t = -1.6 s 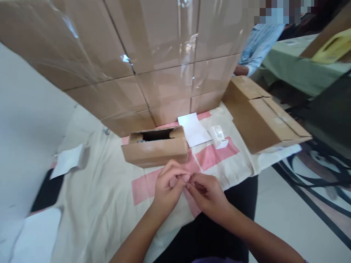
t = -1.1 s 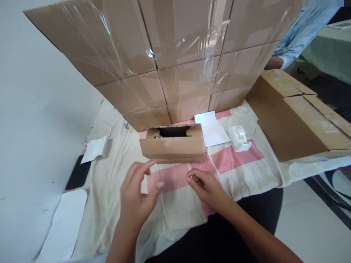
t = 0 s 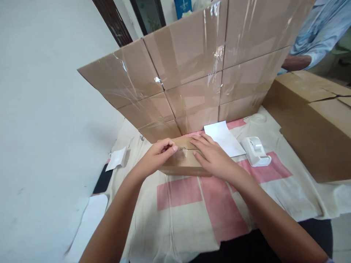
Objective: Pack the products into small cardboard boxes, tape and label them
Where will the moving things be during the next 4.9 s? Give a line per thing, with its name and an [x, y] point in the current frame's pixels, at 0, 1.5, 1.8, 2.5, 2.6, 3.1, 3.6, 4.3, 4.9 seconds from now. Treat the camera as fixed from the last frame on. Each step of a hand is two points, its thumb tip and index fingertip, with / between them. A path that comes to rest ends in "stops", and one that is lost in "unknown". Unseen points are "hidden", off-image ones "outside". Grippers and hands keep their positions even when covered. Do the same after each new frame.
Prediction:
small cardboard box: [184, 156] [180, 161] [173, 160] stops
sheet of label stickers: [224, 138] [209, 137] [216, 133] [237, 135] [239, 133] [239, 137] [249, 149] [222, 144] [227, 138]
piece of clear tape: [182, 151] [178, 154] [177, 157] stops
small label sticker: hidden hidden hidden hidden hidden hidden [245, 137] [216, 125] [231, 144]
left hand: [177, 145]/[174, 154] [189, 174]/[184, 155] [234, 179]/[225, 157] [247, 141]/[248, 133] [245, 141]/[248, 134] [244, 141]/[253, 139] [237, 135]/[237, 145] [211, 123]/[211, 133] [230, 141]/[230, 150]
right hand: [194, 150]/[187, 141] [215, 147]/[216, 142] [237, 132]/[226, 130] [256, 140]/[270, 110] [256, 141]/[271, 109] [252, 148]/[253, 124] [256, 152]/[252, 134] [237, 145]/[229, 142] [230, 144]/[227, 146]

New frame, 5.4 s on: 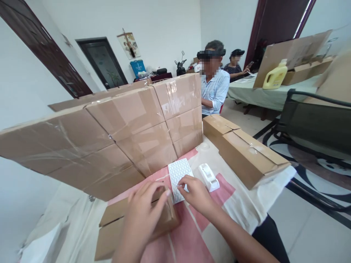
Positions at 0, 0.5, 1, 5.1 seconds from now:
small cardboard box: [123, 223] [144, 219] [143, 221] [279, 182]
small label sticker: [178, 187] [172, 195] [173, 198] hidden
left hand: [166, 190]/[165, 189] [145, 197]/[143, 190] [146, 197]/[143, 191] unknown
right hand: [179, 186]/[179, 188] [176, 196]/[174, 200] [177, 197]/[175, 202] unknown

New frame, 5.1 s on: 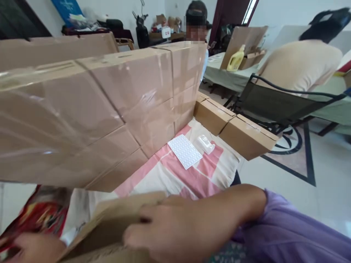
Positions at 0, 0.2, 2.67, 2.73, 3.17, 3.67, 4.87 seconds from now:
small cardboard box: hidden [156, 204] [175, 192] [175, 193] [163, 203] [151, 184] [151, 184]

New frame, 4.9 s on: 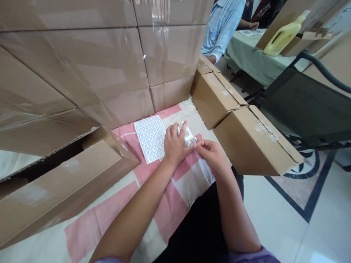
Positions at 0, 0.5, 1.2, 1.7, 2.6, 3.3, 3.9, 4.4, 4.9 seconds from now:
small cardboard box: [63, 183] [63, 183] [63, 183] [63, 183] [63, 183] [63, 183] [84, 175] [72, 181] [71, 182]
piece of clear tape: hidden hidden [194, 144] [195, 145] [148, 200] [112, 223] [42, 176] [86, 153] [84, 157]
left hand: [196, 141]/[185, 121] [196, 139]/[182, 121] [197, 138]/[182, 121] [194, 136]/[183, 121] [125, 219]/[138, 214] [106, 223]/[113, 222] [29, 181]/[50, 179] [83, 158]/[82, 159] [87, 162]/[75, 143]
right hand: [193, 144]/[197, 150] [196, 145]/[201, 152] [197, 145]/[205, 151] [192, 145]/[200, 145] [161, 190]/[179, 198] [119, 229]/[138, 235] [95, 152]/[81, 142] [98, 156]/[90, 148] [103, 161]/[91, 152]

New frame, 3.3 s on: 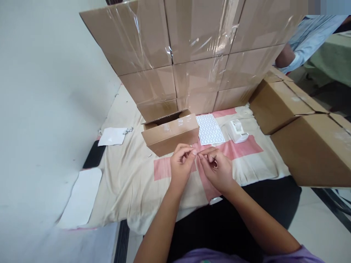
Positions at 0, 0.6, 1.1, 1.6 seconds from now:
small cardboard box: [171, 132] [173, 135] [162, 139] [160, 138]
piece of clear tape: [197, 153] [172, 123] [180, 122] [177, 125]
left hand: [194, 151]/[196, 154] [170, 122]/[173, 126] [179, 123]/[176, 125] [180, 127]/[174, 117]
right hand: [200, 157]/[210, 163] [187, 122]/[182, 115] [188, 124]/[184, 119] [190, 127]/[187, 121]

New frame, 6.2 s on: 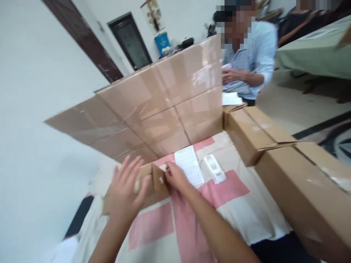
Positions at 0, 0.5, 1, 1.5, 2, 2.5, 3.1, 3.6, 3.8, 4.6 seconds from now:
sheet of label stickers: [189, 166] [189, 166] [187, 167] [187, 166] [191, 166] [192, 163] [205, 171] [193, 166] [189, 166] [187, 166]
small label sticker: hidden hidden hidden hidden hidden hidden hidden [181, 182] [181, 183] [161, 172]
left hand: [153, 182]/[153, 163] [129, 213]/[113, 200] [171, 222]/[167, 216] [189, 181]/[183, 171] [195, 189]/[191, 179] [187, 184]/[184, 181] [189, 189]/[192, 181] [179, 183]/[184, 183] [179, 182]/[182, 182] [112, 202]/[97, 193]

